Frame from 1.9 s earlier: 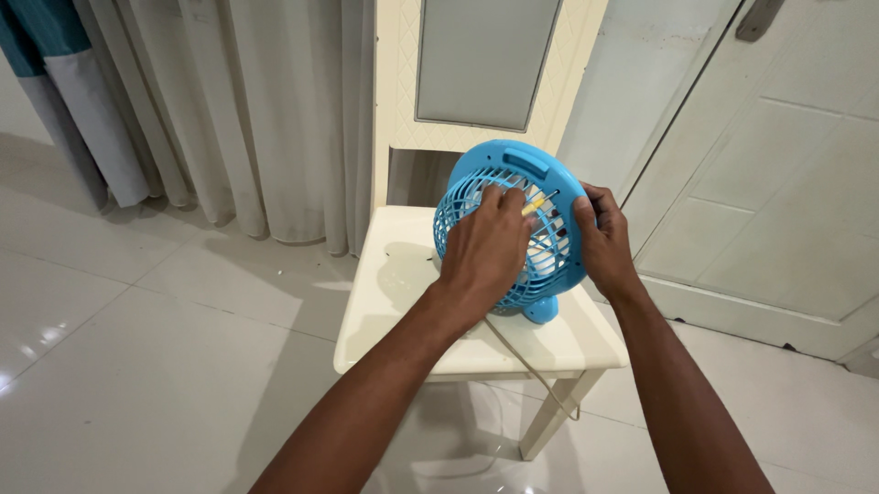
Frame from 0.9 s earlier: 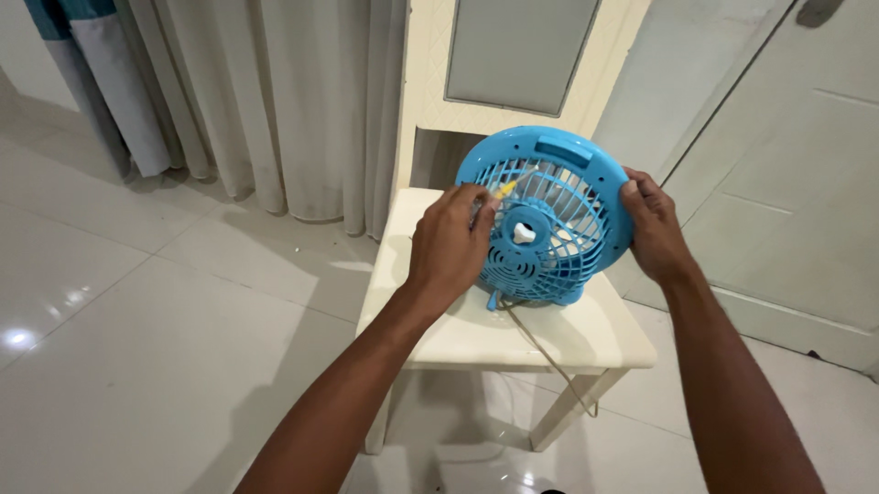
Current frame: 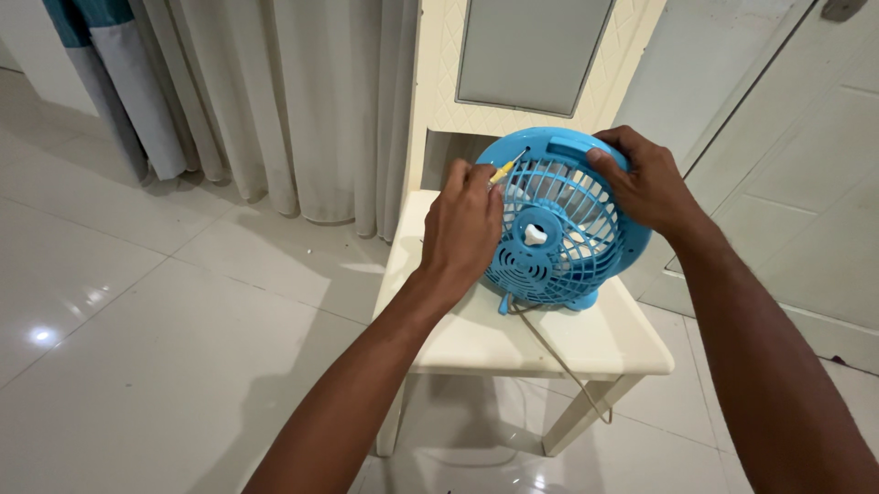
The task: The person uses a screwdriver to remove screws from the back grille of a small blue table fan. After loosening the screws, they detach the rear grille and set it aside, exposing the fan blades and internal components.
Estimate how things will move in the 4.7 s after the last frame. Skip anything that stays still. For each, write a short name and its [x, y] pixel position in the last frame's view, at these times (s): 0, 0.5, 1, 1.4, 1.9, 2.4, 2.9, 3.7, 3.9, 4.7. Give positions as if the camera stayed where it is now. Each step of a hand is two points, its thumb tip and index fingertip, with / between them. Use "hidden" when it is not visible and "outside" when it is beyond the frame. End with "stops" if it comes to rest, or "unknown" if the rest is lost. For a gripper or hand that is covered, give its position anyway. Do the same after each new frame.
yellow and red screwdriver: [499, 174] [524, 158] [528, 155] [531, 156] [530, 152] [528, 153] [531, 153] [525, 152] hidden hidden
left hand: [500, 187]/[493, 172] [506, 193]/[517, 170] [516, 183]/[507, 166] [506, 189]/[511, 160] [521, 183]/[511, 167] [520, 179]/[507, 160] [530, 170]/[517, 150] [522, 161]/[506, 150] [506, 183]/[509, 153] [505, 190]/[511, 149]

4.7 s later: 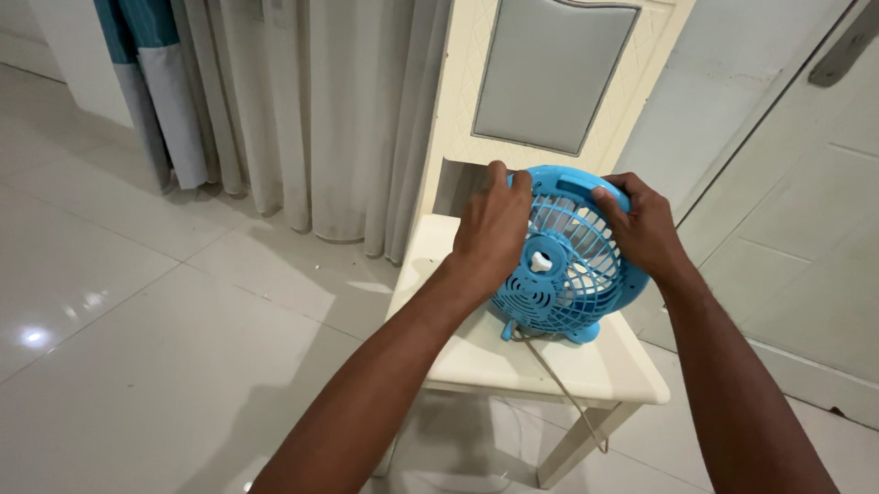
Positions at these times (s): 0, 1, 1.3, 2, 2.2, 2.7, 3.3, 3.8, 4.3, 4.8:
yellow and red screwdriver: hidden [525, 194] [524, 192] hidden hidden hidden [524, 193] [524, 195] [503, 204] [445, 260]
left hand: [505, 223]/[512, 187] [519, 208]/[507, 176] [511, 209]/[508, 185] [508, 214]/[510, 180] [518, 207]/[512, 180] [514, 216]/[512, 187] [505, 220]/[505, 182] [509, 212]/[505, 193] [501, 213]/[493, 207] [442, 269]/[439, 263]

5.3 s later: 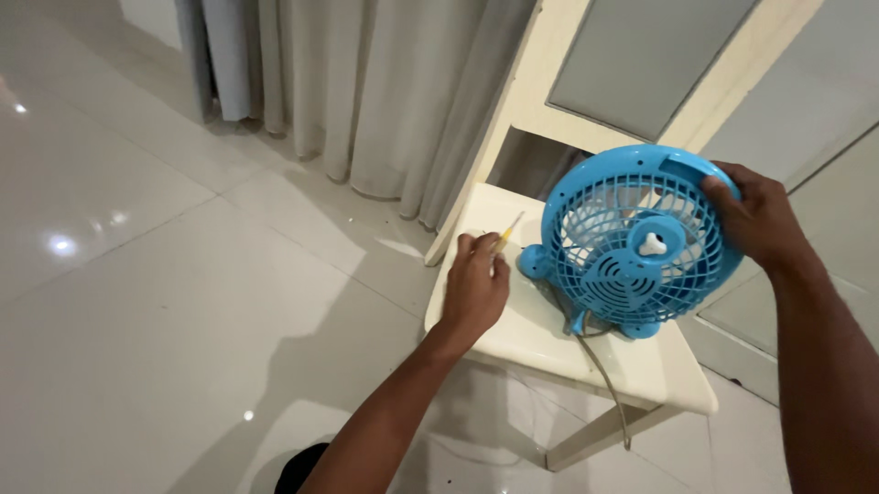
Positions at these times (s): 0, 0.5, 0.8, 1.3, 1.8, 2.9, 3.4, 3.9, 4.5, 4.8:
yellow and red screwdriver: [501, 243] [541, 213] [548, 205] hidden hidden hidden hidden hidden [555, 193] [555, 194]
left hand: [501, 257]/[498, 238] [536, 230]/[536, 214] [540, 228]/[546, 215] [547, 216]/[548, 207] [546, 220]/[544, 202] [538, 229]/[545, 194] [540, 233]/[547, 198] [541, 226]/[544, 196] [539, 217]/[538, 200] [537, 229]/[540, 200]

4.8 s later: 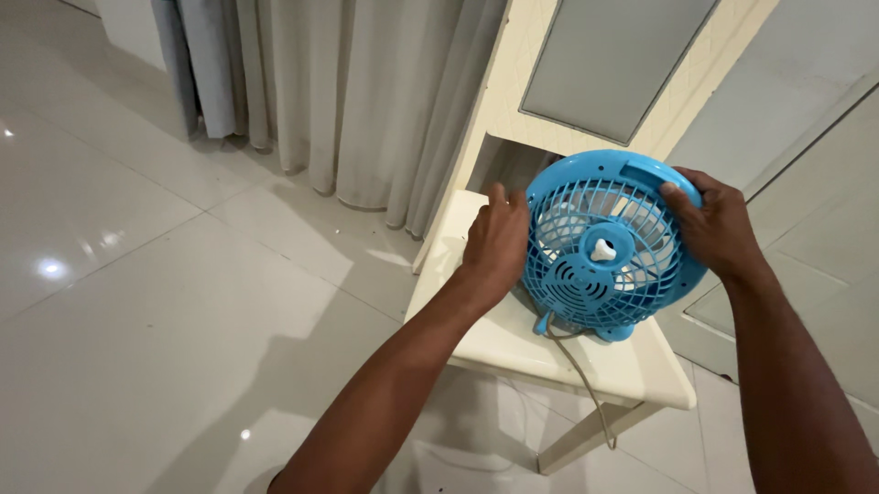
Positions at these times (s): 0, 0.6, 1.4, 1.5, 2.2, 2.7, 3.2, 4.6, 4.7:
yellow and red screwdriver: [524, 204] [524, 206] hidden hidden hidden [521, 206] [522, 210] [478, 262] [485, 261]
left hand: [508, 240]/[510, 212] [509, 231]/[509, 205] [509, 233]/[512, 203] [508, 232]/[510, 204] [508, 239]/[510, 205] [504, 235]/[507, 206] [505, 238]/[507, 210] [476, 281]/[472, 265] [480, 284]/[478, 268]

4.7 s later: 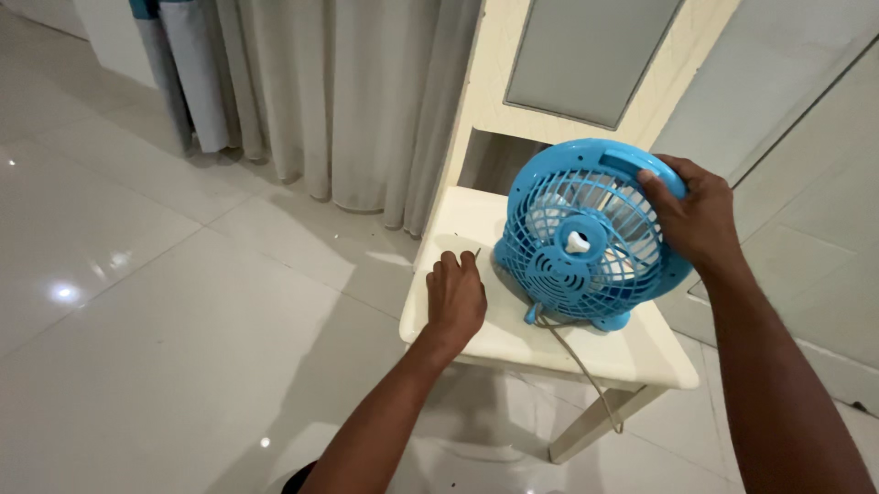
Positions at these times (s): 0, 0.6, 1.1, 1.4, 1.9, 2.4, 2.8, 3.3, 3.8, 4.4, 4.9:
blue table fan body: [595, 233] [594, 231] [583, 230] [589, 230] [605, 235] [603, 248] [605, 252] [601, 250] [593, 232] [579, 220] [573, 214]
blue spoked fan grille cover: hidden hidden hidden hidden hidden hidden hidden [778, 276] [768, 284] [743, 281] [792, 286]
yellow and red screwdriver: [474, 258] [488, 266] [500, 274] [509, 280] stops
left hand: [471, 281]/[468, 265] [482, 287]/[475, 269] [534, 284]/[501, 231] [581, 302]/[508, 227] [584, 307]/[532, 218] [551, 278]/[527, 245] [541, 271]/[531, 270] [531, 268]/[527, 268] [522, 265]/[520, 263] [518, 265]/[517, 259] [514, 264]/[515, 257]
right hand: [642, 174]/[648, 164] [629, 168]/[642, 161] [649, 264]/[624, 248] [648, 276]/[623, 259] [675, 278]/[621, 266] [686, 285]/[623, 264] [688, 291]/[618, 269] [685, 300]/[619, 270] [684, 299]/[628, 289] [707, 299]/[653, 292] [747, 334]/[698, 313]

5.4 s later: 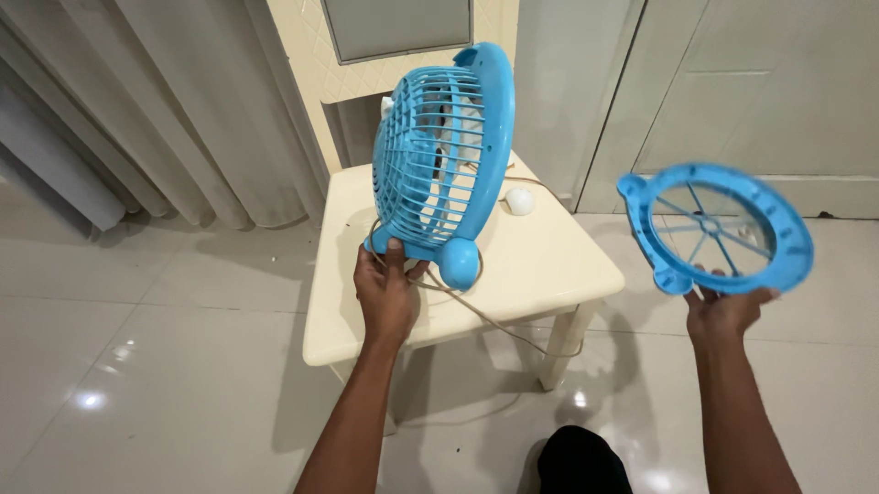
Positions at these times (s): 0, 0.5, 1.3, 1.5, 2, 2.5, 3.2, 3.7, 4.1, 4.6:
blue table fan body: [445, 162] [445, 164] [452, 170] [447, 166] [461, 170] [470, 175] [480, 173] [481, 181] [485, 185] [476, 187]
blue spoked fan grille cover: [714, 228] [630, 329] [577, 368] stops
left hand: [394, 238]/[397, 229] [392, 239]/[395, 228] [391, 240]/[396, 229] [391, 239]/[396, 229] [399, 237]/[414, 230] [406, 240]/[426, 235] [426, 253]/[435, 252] [443, 272]/[453, 270] [407, 286]/[417, 269] [397, 237]/[397, 227]
right hand: [777, 291]/[735, 268] [641, 342]/[641, 333] [614, 384]/[603, 395] [635, 358]/[645, 379] [535, 185]/[539, 163] [499, 189]/[501, 171] [545, 201]/[543, 190] [563, 204]/[560, 197] stops

